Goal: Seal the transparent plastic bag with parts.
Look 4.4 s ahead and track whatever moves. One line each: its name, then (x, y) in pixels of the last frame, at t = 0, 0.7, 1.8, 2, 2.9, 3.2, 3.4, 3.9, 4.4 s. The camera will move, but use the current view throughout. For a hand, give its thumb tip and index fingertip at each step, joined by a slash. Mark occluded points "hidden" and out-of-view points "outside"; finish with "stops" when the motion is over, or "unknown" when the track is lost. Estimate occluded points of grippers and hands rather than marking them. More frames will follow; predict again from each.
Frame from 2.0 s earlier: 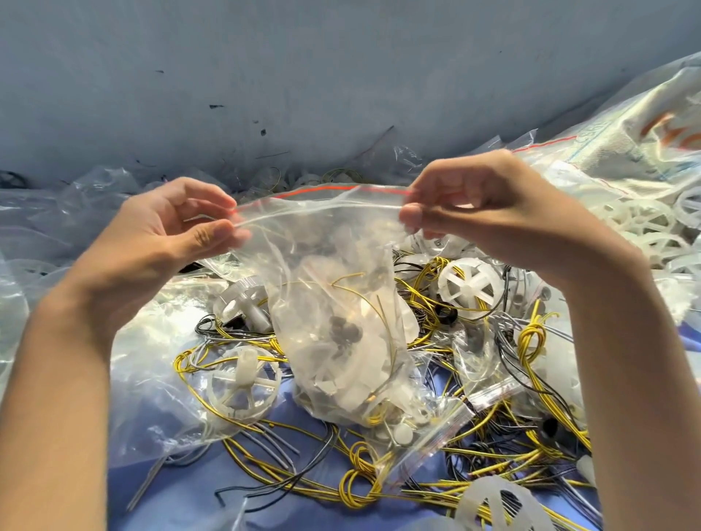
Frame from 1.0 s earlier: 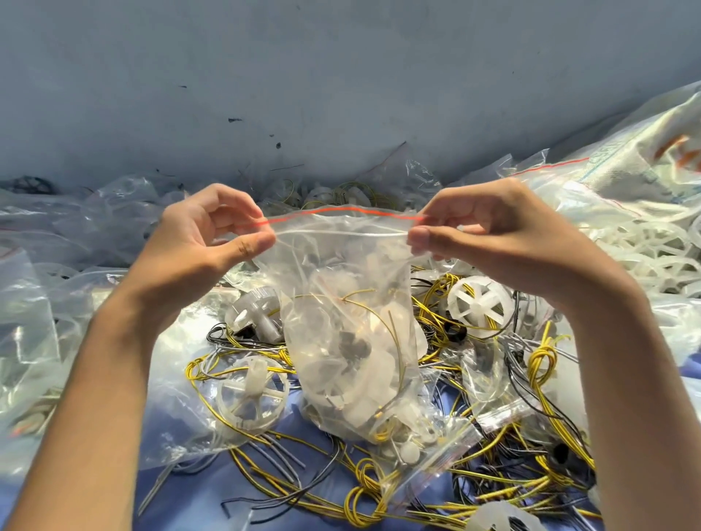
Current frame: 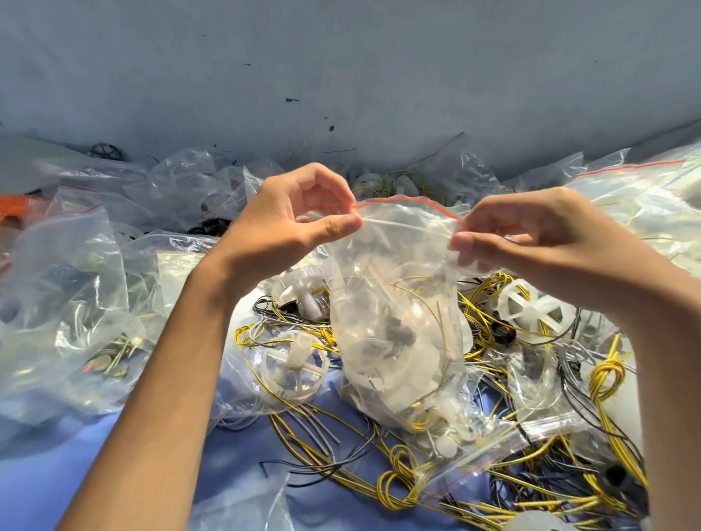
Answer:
clear zip bag filled with parts: (396, 312) (396, 314) (391, 323) (392, 324) (395, 327) (398, 327) (397, 327) (394, 322) (393, 322)
left hand: (364, 221)/(354, 200) (368, 215)/(365, 216) (373, 240)/(371, 237) (372, 244)/(371, 242) (399, 247)/(400, 243) (407, 237)/(404, 238) (407, 243)/(405, 241) (387, 236)/(390, 229) (361, 227)/(374, 223)
right hand: (455, 241)/(450, 255) (441, 233)/(448, 255) (422, 251)/(417, 270) (425, 258)/(424, 273) (404, 252)/(411, 268) (414, 246)/(411, 261) (406, 248)/(407, 265) (411, 239)/(416, 258) (425, 227)/(424, 247)

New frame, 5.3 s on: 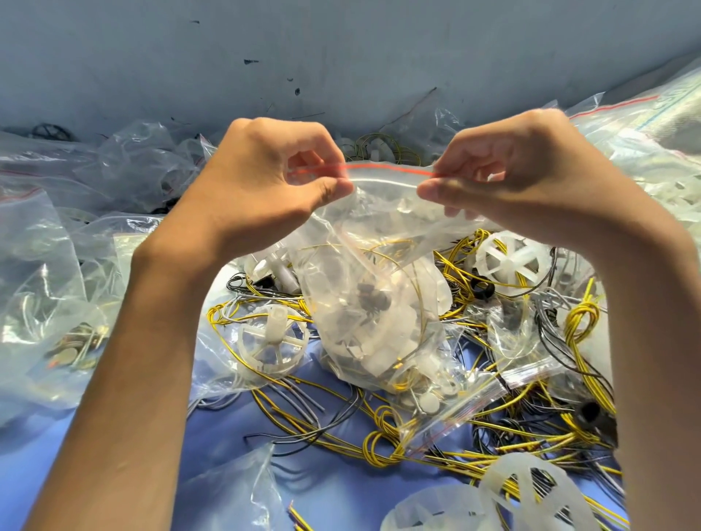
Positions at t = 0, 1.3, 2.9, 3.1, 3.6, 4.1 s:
clear zip bag filled with parts: (367, 279) (406, 261) (431, 105) (366, 122) (490, 47) (493, 132)
left hand: (351, 184)/(348, 181) (388, 251)/(365, 265) (437, 196)/(412, 175) (381, 147)/(364, 184) (352, 87)/(345, 101) (334, 123)/(336, 135)
right hand: (414, 188)/(428, 198) (472, 113)/(470, 135) (454, 73)/(533, 18) (355, 214)/(405, 45) (495, 65)/outside (445, 156)/(477, 121)

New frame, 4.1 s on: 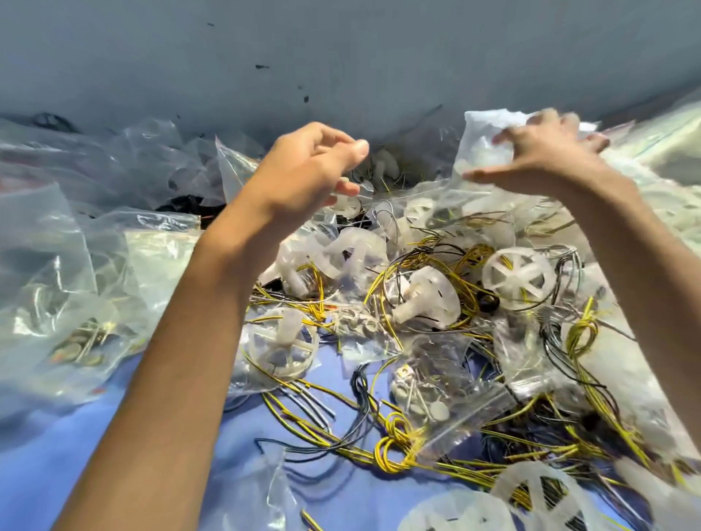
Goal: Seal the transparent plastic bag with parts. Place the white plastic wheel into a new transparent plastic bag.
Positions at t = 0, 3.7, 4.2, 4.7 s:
clear zip bag filled with parts: (504, 153) hidden hidden (518, 182)

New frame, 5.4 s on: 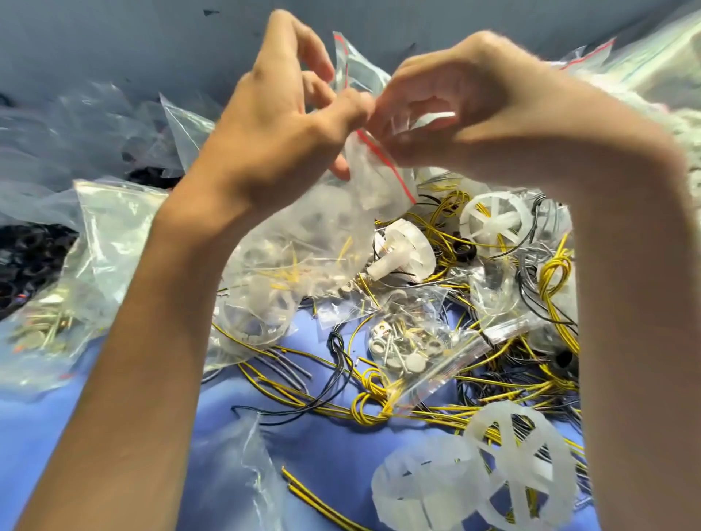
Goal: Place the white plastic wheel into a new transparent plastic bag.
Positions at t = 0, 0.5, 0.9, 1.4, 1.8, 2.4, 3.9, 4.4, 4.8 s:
clear zip bag with red strip: (318, 219) (267, 165) (301, 214) (309, 233) (304, 240) (310, 238) (312, 219) (303, 218) (297, 210)
white plastic wheel with stem: (403, 252) (403, 252) (403, 252) (408, 255) (399, 139) (363, 152) (369, 204) (327, 232) (317, 234)
left hand: (369, 94)/(333, 71) (208, 70)/(232, 38) (278, 155)/(303, 113) (285, 181)/(329, 149) (284, 178)/(327, 151) (315, 170)/(347, 154) (343, 135)/(378, 90) (313, 119)/(348, 81) (296, 109)/(321, 74)
right hand: (364, 155)/(354, 157) (390, 117)/(395, 55) (373, 252)/(362, 227) (406, 256)/(392, 246) (416, 141)/(393, 121) (376, 132)/(354, 126) (347, 179)/(331, 159) (332, 184)/(326, 169) (340, 165)/(337, 159)

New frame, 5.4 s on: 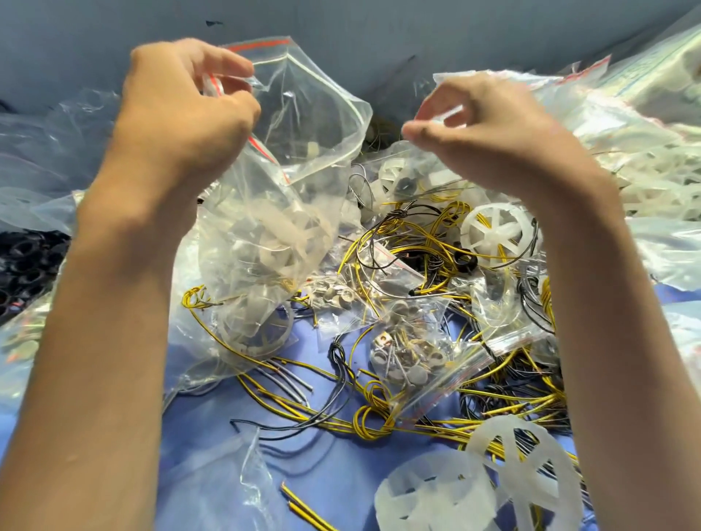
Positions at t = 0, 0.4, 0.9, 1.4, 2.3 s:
clear zip bag with red strip: (279, 186) (278, 189) (280, 191) (288, 200) (357, 283)
white plastic wheel with stem: (279, 235) (279, 238) (280, 240) (281, 247) (329, 297)
small white spoked wheel: (497, 233) (497, 233) (484, 234) (475, 234) (476, 239)
left hand: (247, 99)/(263, 64) (243, 97)/(262, 60) (249, 101)/(267, 67) (263, 109)/(284, 74) (461, 389)/(460, 386)
right hand: (403, 119)/(412, 123) (347, 268)/(343, 245) (379, 222)/(396, 202) (445, 248)/(437, 210) (483, 9)/(487, 54)

